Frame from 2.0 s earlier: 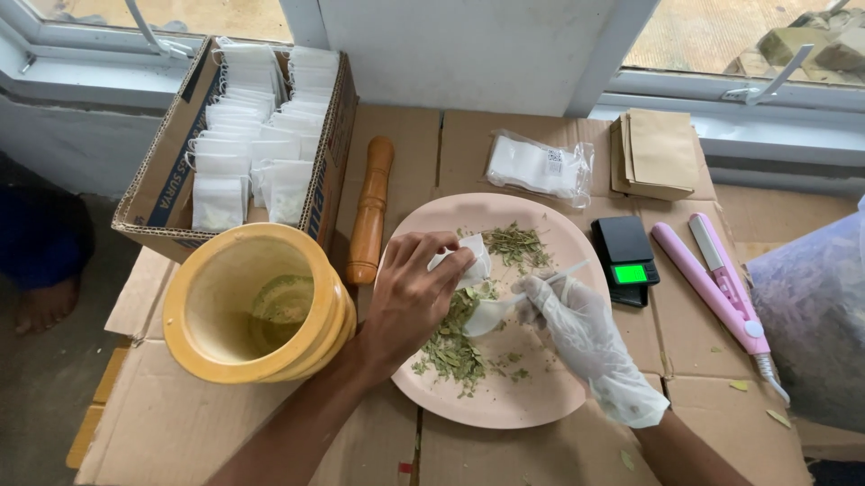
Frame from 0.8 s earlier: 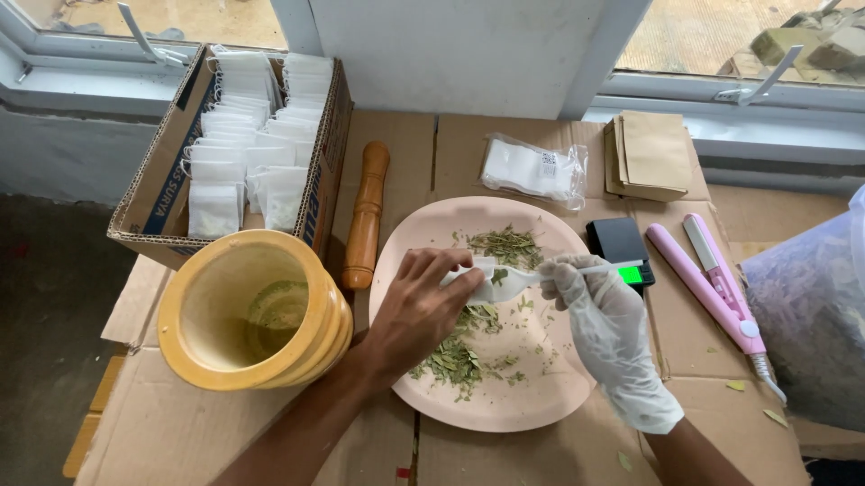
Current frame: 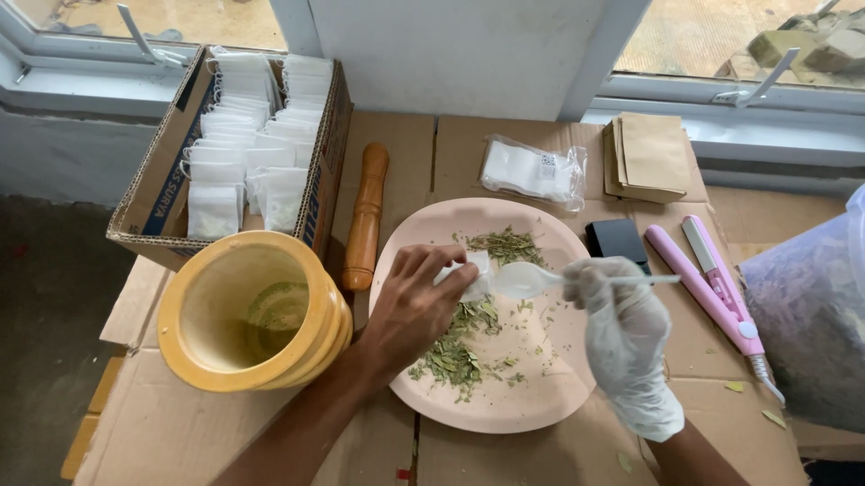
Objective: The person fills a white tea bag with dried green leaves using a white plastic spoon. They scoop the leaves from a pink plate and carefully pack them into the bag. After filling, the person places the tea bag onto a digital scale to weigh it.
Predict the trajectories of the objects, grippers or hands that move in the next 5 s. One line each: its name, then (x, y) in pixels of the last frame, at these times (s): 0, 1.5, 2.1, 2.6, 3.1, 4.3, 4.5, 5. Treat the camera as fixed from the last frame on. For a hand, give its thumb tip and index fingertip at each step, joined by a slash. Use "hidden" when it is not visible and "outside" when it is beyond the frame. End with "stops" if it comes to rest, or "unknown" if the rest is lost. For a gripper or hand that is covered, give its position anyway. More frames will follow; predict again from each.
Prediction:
white plastic spoon: (562, 279) (541, 296) (490, 322) (561, 265) (542, 282) (485, 319) (479, 342) (485, 270)
white tea bag: (470, 275) (467, 264) (466, 264) (465, 263) (472, 281) (456, 258) (456, 257) (433, 235)
left hand: (467, 285)/(476, 269) (465, 266)/(463, 269) (464, 266)/(462, 267) (462, 264)/(461, 266) (478, 287)/(482, 284) (452, 263)/(452, 251) (451, 266)/(451, 250) (429, 235)/(428, 237)
right hand: (585, 274)/(571, 273) (542, 271)/(537, 292) (496, 302)/(496, 324) (585, 247)/(571, 256) (554, 273)/(551, 266) (501, 317)/(486, 317) (492, 329)/(490, 349) (490, 283)/(481, 269)

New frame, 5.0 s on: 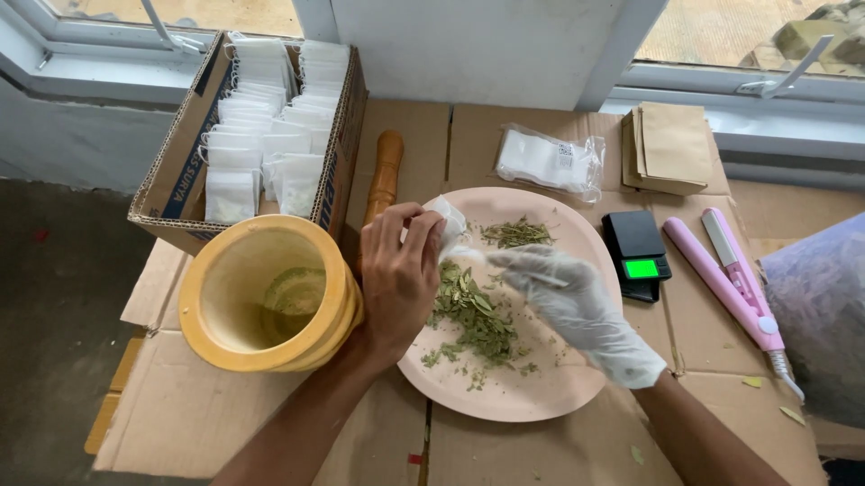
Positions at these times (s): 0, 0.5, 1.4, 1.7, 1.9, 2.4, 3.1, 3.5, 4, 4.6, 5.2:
white plastic spoon: (497, 261) (481, 306) (523, 278) (546, 274) (556, 294) (554, 296) (562, 265) (548, 276) (561, 278) (601, 275) (536, 303)
white tea bag: (446, 224) (444, 219) (450, 225) (461, 235) (473, 247) (476, 251) (485, 269) (488, 280) (494, 286) (481, 258) (478, 251)
left hand: (441, 224)/(440, 226) (439, 219)/(437, 220) (445, 228)/(443, 232) (460, 244)/(454, 228) (464, 257)/(469, 241) (467, 259)/(474, 247) (486, 281)/(493, 262) (498, 283)/(499, 280) (503, 282)/(503, 282) (479, 249)/(478, 247) (470, 249)/(468, 251)
right hand: (502, 274)/(493, 259) (490, 319)/(483, 300) (540, 293)/(535, 272) (568, 282)/(546, 270) (581, 297)/(568, 306) (568, 286)/(556, 286) (590, 256)/(579, 251) (545, 273)/(548, 261) (562, 270)/(569, 263) (613, 243)/(606, 255) (545, 277)/(539, 284)

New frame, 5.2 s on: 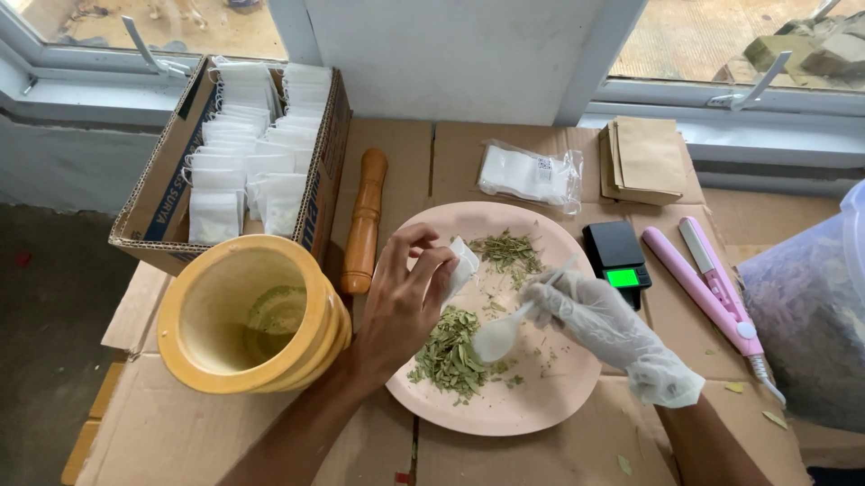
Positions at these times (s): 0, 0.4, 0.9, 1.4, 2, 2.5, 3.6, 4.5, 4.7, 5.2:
white plastic spoon: (520, 315) (505, 326) (565, 285) (525, 293) (543, 280) (536, 282) (519, 279) (569, 261) (541, 276) (569, 276)
white tea bag: (459, 266) (459, 269) (463, 275) (464, 275) (461, 275) (471, 290) (463, 274) (462, 275) (470, 286) (469, 278)
left hand: (452, 264)/(450, 266) (455, 275)/(451, 263) (464, 274)/(459, 277) (463, 275)/(459, 277) (463, 274)/(457, 275) (479, 304)/(481, 282) (463, 273)/(455, 276) (461, 284)/(460, 267) (472, 297)/(475, 280) (468, 288)/(468, 273)
right hand: (528, 288)/(523, 296) (516, 319)/(501, 319) (569, 261)/(562, 277) (526, 270)/(522, 297) (566, 261)/(546, 273) (556, 293)/(549, 288) (518, 277)/(508, 272) (603, 243)/(575, 249) (559, 276)/(546, 266) (591, 258)/(576, 264)

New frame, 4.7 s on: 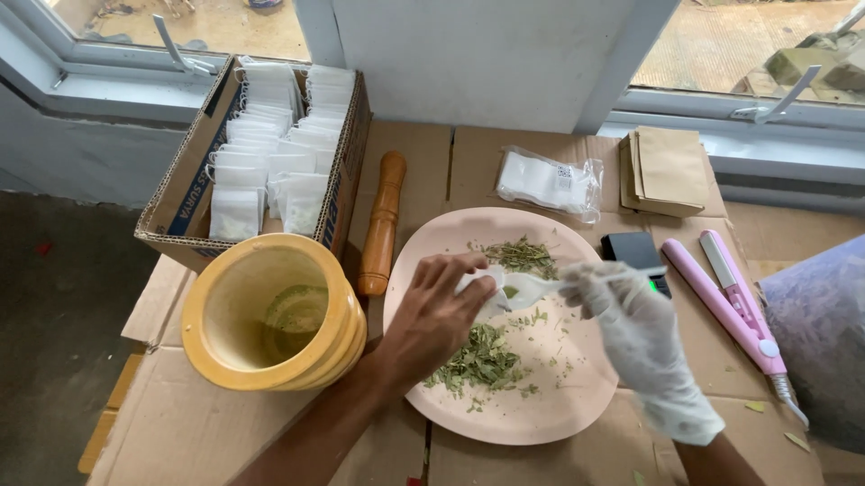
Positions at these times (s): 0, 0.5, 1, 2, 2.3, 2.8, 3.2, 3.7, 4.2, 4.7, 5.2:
white plastic spoon: (561, 285) (590, 286) (580, 305) (543, 307) (581, 278) (556, 301) (578, 298) (524, 317) (527, 321) (552, 303) (571, 284)
left hand: (489, 303)/(494, 286) (486, 294)/(487, 279) (485, 282)/(477, 283) (484, 282)/(477, 284) (485, 285)/(479, 289) (493, 309)/(497, 294) (477, 291)/(480, 274) (476, 290)/(479, 274) (486, 283)/(477, 286) (481, 279)/(473, 279) (496, 297)/(493, 299)
right hand: (580, 285)/(567, 275) (613, 269)/(597, 275) (582, 275)/(583, 301) (561, 286)/(547, 299) (618, 256)/(592, 265) (568, 304)/(558, 292) (590, 284)/(577, 285) (566, 289)/(544, 292) (533, 298)/(522, 324) (577, 279)/(552, 291) (589, 276)/(571, 273)

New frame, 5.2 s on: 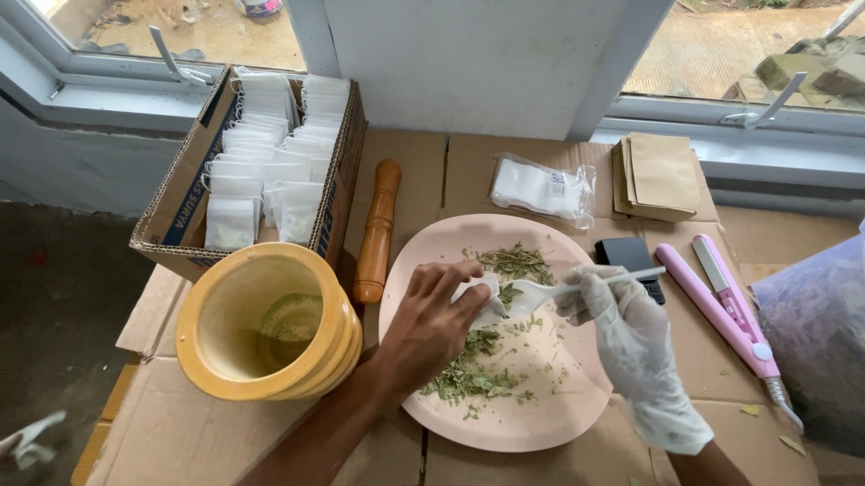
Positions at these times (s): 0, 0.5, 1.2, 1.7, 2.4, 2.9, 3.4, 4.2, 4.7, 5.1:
white plastic spoon: (565, 289) (561, 296) (601, 292) (546, 342) (541, 374) stops
white tea bag: (484, 298) (483, 300) (489, 297) (477, 291) (495, 300) (505, 320) (497, 294) (506, 306) (509, 313) (508, 306)
left hand: (491, 303)/(488, 304) (494, 312)/(489, 290) (480, 306)/(486, 288) (473, 288)/(470, 279) (484, 290)/(489, 282) (493, 303)/(496, 262) (483, 290)/(481, 259) (490, 297)/(491, 289) (497, 309)/(503, 297) (485, 294)/(488, 287)
right hand: (582, 280)/(565, 277) (576, 304)/(573, 286) (621, 286)/(607, 279) (555, 346)/(552, 360) (507, 301)/(498, 287) (515, 306)/(516, 311) (627, 256)/(616, 255) (527, 316)/(525, 276) (546, 287)/(543, 275) (516, 346)/(519, 261)

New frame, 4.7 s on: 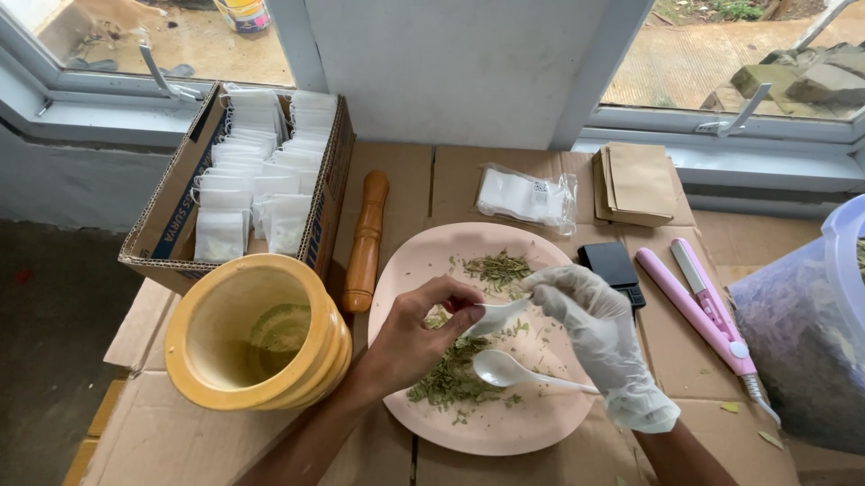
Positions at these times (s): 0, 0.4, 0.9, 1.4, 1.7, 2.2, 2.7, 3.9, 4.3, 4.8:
white tea bag: (493, 317) (491, 310) (516, 302) (512, 307) (516, 308) (517, 308) (519, 304) (512, 304) (515, 301) (516, 308)
left hand: (482, 313)/(486, 301) (469, 299)/(472, 292) (479, 306)/(483, 278) (483, 316)/(488, 305) (486, 311)/(492, 292) (485, 320)/(488, 310) (489, 318)/(493, 294) (484, 316)/(485, 309) (486, 315)/(489, 296) (487, 317)/(488, 309)
right hand: (528, 291)/(526, 279) (501, 349)/(503, 266) (494, 324)/(506, 334) (491, 337)/(487, 294) (503, 335)/(501, 302) (490, 340)/(482, 318) (490, 333)/(483, 321) (492, 335)/(487, 303) (497, 323)/(488, 306) (466, 324)/(469, 300)

